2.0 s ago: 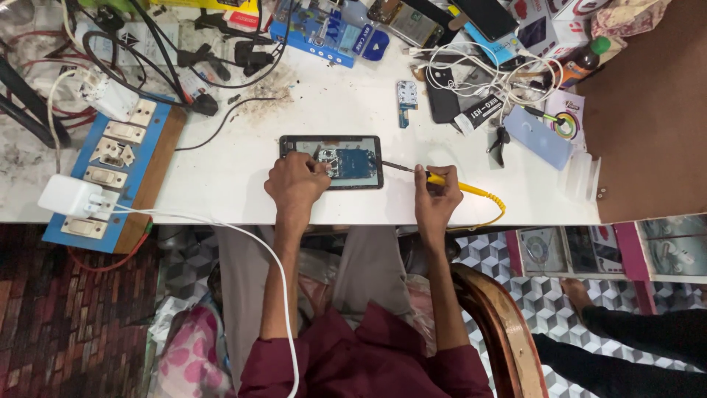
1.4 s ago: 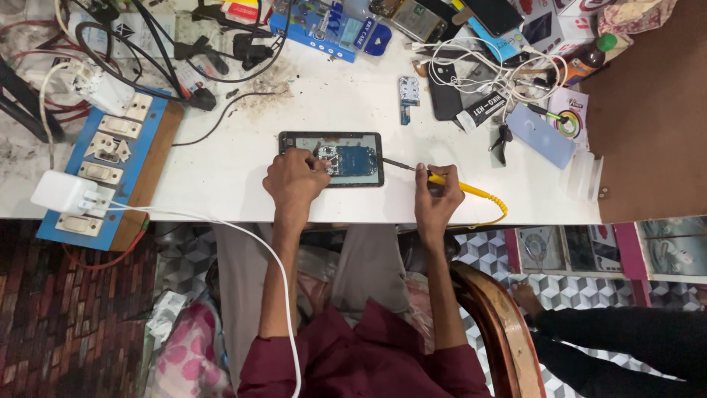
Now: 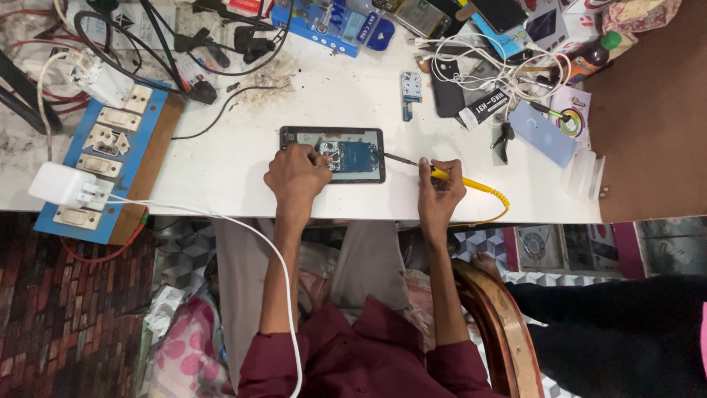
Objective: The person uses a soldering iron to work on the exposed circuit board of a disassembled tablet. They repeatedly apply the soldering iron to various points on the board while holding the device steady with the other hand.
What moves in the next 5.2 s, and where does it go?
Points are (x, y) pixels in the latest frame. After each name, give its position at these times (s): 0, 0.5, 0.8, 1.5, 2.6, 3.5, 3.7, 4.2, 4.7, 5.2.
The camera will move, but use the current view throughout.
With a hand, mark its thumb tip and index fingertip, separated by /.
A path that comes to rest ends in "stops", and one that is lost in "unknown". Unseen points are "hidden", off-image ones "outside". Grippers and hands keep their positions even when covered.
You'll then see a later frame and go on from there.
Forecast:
right hand: (423, 160)/(431, 170) (422, 161)/(431, 171) (431, 159)/(439, 164) (438, 162)/(440, 170) (438, 162)/(440, 175) (443, 164)/(445, 173) (443, 166)/(446, 176) (438, 163)/(442, 174) (434, 159)/(439, 169) (430, 162)/(435, 172)

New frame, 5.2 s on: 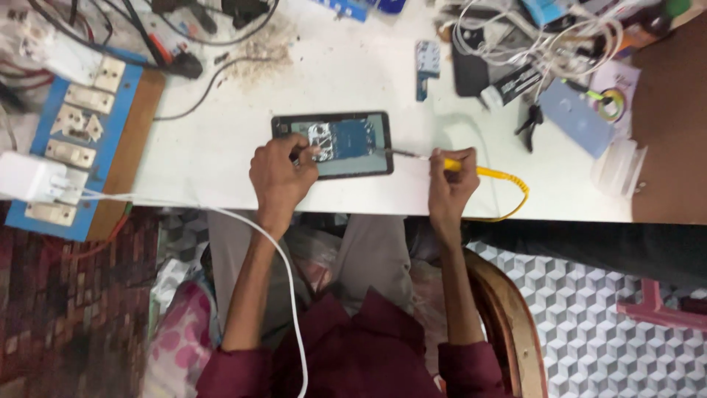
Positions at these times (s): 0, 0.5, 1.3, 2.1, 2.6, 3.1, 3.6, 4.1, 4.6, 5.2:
left hand: (307, 152)/(309, 148) (307, 148)/(311, 144) (310, 145)/(313, 141) (314, 139)/(314, 140) (310, 137)/(311, 138) (314, 136)/(309, 139) (315, 136)/(307, 139) (312, 136)/(310, 137) (311, 143)/(313, 139) (317, 135)/(310, 140)

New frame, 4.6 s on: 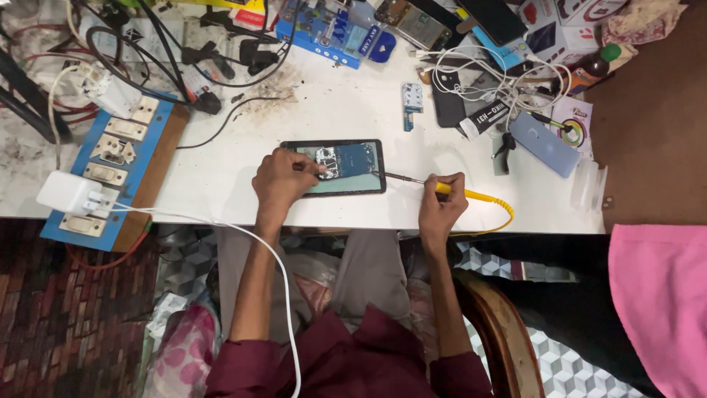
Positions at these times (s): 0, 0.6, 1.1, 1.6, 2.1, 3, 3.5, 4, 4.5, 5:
yellow soldering iron: (443, 188) (444, 188) (444, 186) (441, 187) (427, 187) (461, 191) (445, 180) (447, 179) (448, 182) (454, 180)
metal tweezers: (298, 167) (302, 165) (287, 165) (242, 167) stops
black and green screwdriver: (553, 123) (553, 123) (553, 123) (553, 123) (553, 123) (425, 132) (323, 140) (289, 149) (302, 151) (294, 149)
left hand: (318, 172)/(319, 169) (322, 165)/(317, 170) (274, 173)/(275, 165) (329, 141)/(300, 97) (533, 118)/(541, 101) (607, 102)/(623, 88) (310, 126)/(314, 120) (276, 142)/(287, 138) (295, 142)/(304, 143) (287, 142)/(295, 136)
right hand: (434, 175)/(438, 187) (434, 174)/(438, 187) (435, 173)/(439, 186) (434, 172)/(439, 182) (673, 209)/(667, 202) (648, 172)/(616, 166) (434, 169)/(440, 177) (437, 167)/(442, 177) (437, 170)/(443, 180) (443, 165)/(446, 178)

